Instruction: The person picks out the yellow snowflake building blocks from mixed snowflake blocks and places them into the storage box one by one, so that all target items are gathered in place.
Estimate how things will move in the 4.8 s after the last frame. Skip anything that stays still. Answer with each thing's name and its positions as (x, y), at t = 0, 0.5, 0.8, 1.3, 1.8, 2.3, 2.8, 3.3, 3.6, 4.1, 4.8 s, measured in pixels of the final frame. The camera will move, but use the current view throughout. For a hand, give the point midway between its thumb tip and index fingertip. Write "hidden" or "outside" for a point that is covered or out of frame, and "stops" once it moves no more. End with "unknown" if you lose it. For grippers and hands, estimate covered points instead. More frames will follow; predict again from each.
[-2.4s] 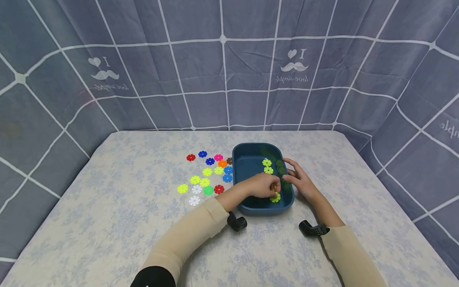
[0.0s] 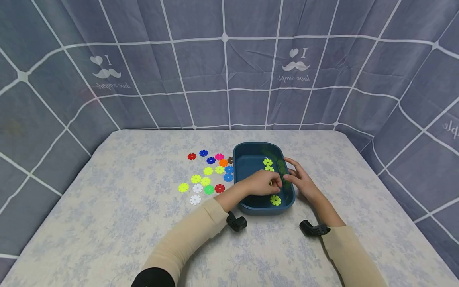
left hand: (279, 191) (271, 184) (264, 178) (245, 171) (231, 174) (210, 181) (196, 183) (183, 182) (182, 183) stops

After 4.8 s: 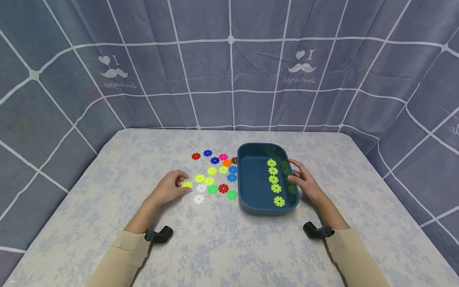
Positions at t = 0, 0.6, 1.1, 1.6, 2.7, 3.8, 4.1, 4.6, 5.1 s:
yellow snowflake block: (187, 185) (187, 183) (188, 180) (206, 167) (226, 156) (249, 154) (255, 155) (262, 153) (268, 155)
left hand: (186, 185) (184, 183) (184, 176) (202, 163) (223, 152) (247, 151) (252, 151) (259, 150) (265, 151)

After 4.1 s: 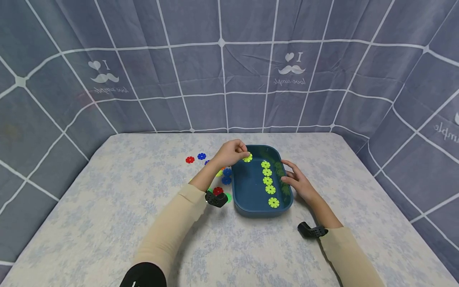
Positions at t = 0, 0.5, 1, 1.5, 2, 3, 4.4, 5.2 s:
yellow snowflake block: (247, 157) (255, 155) (261, 156) (261, 160) (257, 163) (254, 164) stops
left hand: (246, 153) (253, 152) (259, 153) (259, 157) (256, 160) (248, 162) (248, 162) (253, 152)

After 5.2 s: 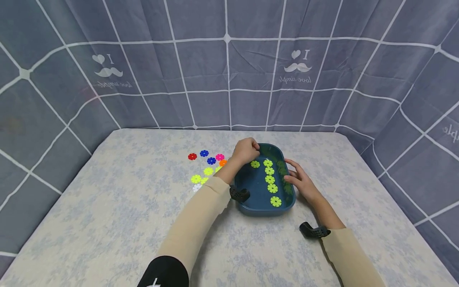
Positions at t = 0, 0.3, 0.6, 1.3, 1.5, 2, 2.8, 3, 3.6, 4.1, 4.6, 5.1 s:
left hand: (256, 150) (254, 149) (247, 149) (225, 153) (219, 156) (207, 162) (191, 173) (192, 175) (195, 179) (191, 176) (189, 174) (190, 168)

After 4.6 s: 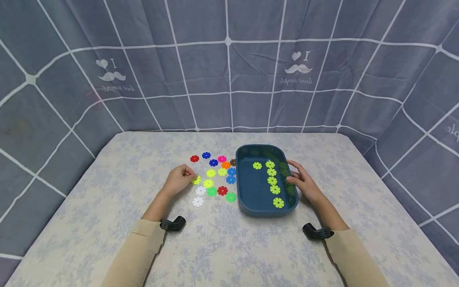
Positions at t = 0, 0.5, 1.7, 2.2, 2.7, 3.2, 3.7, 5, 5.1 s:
yellow snowflake block: (196, 180) (196, 173) (222, 158) (234, 157) (248, 160) (259, 159) (267, 161) (263, 174) (262, 174)
left hand: (192, 176) (193, 170) (219, 154) (231, 153) (244, 155) (256, 156) (266, 157) (261, 171) (261, 171)

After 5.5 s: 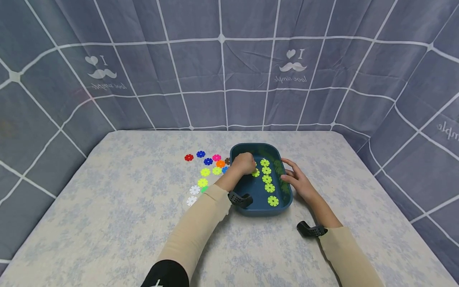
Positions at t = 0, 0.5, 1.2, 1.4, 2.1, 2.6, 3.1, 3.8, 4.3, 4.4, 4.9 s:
left hand: (252, 169) (251, 168) (256, 164) (256, 159) (235, 149) (213, 154) (205, 159) (199, 168) (203, 172) stops

